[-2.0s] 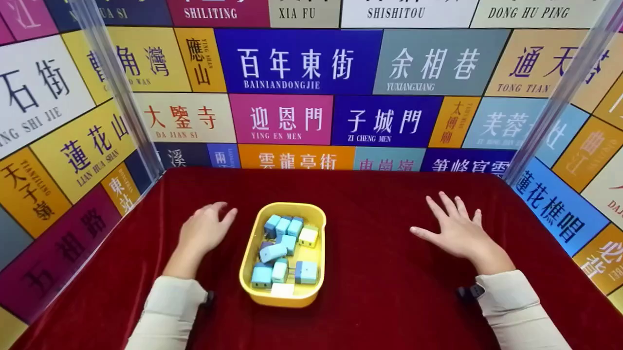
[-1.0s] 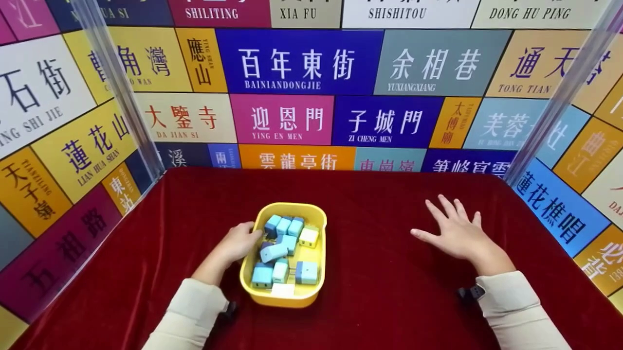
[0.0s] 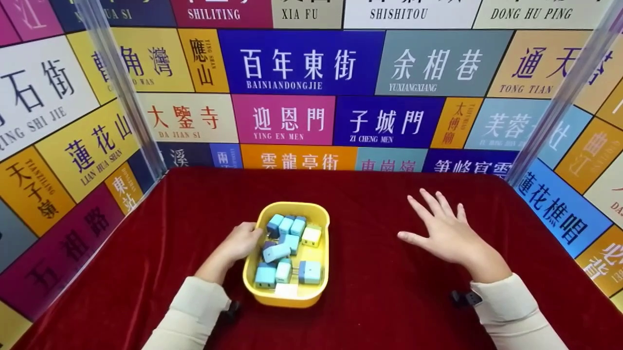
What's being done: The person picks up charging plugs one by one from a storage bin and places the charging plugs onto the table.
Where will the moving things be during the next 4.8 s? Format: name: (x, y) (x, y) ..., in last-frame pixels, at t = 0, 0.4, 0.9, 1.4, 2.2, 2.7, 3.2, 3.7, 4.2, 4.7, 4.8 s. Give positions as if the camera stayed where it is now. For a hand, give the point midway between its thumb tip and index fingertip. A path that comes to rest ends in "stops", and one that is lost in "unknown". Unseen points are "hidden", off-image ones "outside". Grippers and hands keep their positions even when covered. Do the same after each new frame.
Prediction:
two-tone blue charging plug: (310, 272) (310, 272) (310, 272) (310, 272) (310, 272) (310, 272) (313, 273) (311, 275) (312, 271) (314, 259) (314, 256)
right hand: (409, 210) (408, 211) (390, 218) (359, 229) (315, 233) (309, 257) (318, 273) (319, 271) (321, 267) (315, 255) (315, 253)

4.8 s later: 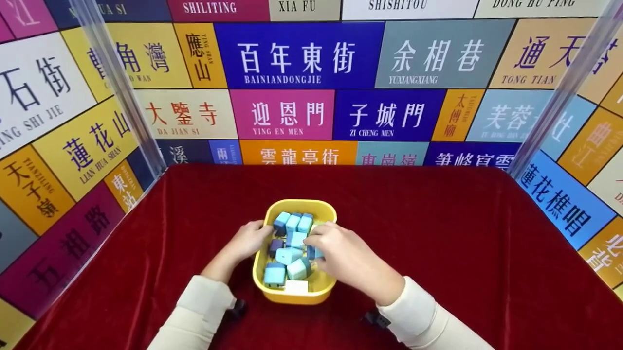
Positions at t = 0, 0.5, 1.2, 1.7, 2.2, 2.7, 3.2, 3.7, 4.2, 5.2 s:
two-tone blue charging plug: (314, 252) (325, 240) (342, 225) (357, 216) (360, 222) (363, 228) (365, 232) (365, 233) (362, 227) (359, 230)
right hand: (316, 248) (326, 236) (342, 219) (360, 212) (364, 219) (369, 226) (367, 229) (369, 230) (363, 221) (362, 226)

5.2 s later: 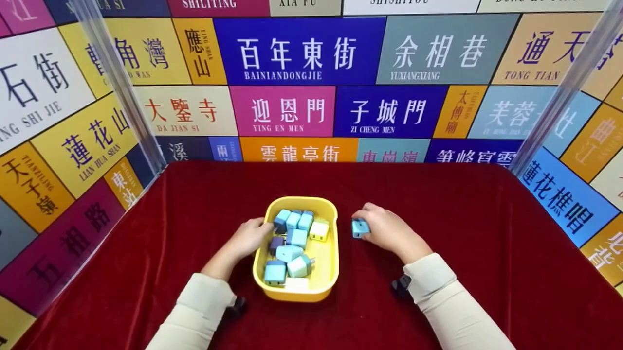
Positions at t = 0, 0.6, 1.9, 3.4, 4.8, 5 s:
mint green charging plug: (300, 265) (300, 265) (300, 265) (298, 270) (312, 269) (310, 268)
right hand: (363, 223) (364, 222) (347, 218) (304, 270) (311, 265) (310, 262)

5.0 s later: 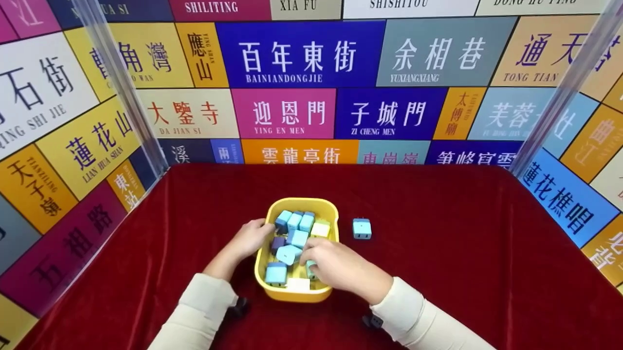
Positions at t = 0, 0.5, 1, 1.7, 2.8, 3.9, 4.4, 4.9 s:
mint green charging plug: (311, 269) (312, 267) (312, 266) (311, 267) (314, 256) (343, 230) (358, 220) (368, 218)
right hand: (312, 262) (315, 263) (318, 260) (318, 259) (317, 251) (343, 226) (359, 217) (370, 215)

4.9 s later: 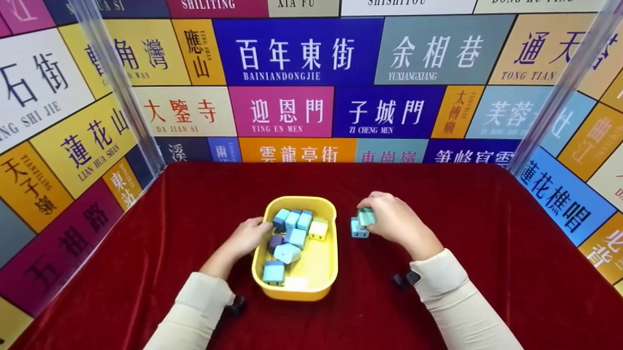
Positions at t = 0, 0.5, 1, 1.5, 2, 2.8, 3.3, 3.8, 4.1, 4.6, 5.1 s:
mint green charging plug: (366, 217) (374, 218) (382, 219) (385, 223) stops
right hand: (368, 214) (377, 213) (386, 213) (389, 217) (389, 218) (383, 222) (384, 221) (383, 219) (378, 214) (365, 208) (333, 231)

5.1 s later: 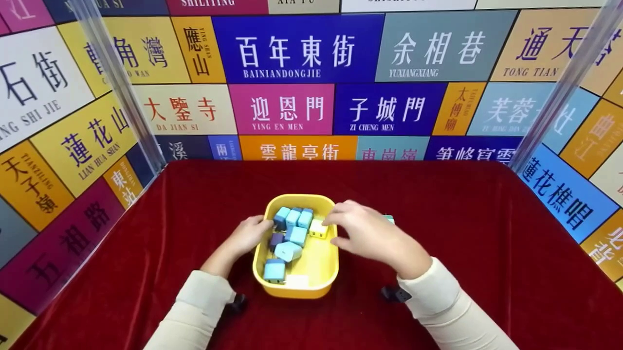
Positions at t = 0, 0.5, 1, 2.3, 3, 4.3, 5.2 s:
white charging plug: (297, 281) (297, 281) (297, 281) (300, 267) (307, 265) (309, 267) (311, 267)
right hand: (333, 229) (308, 260) (308, 274) (308, 265) (312, 261) (318, 262) (308, 264)

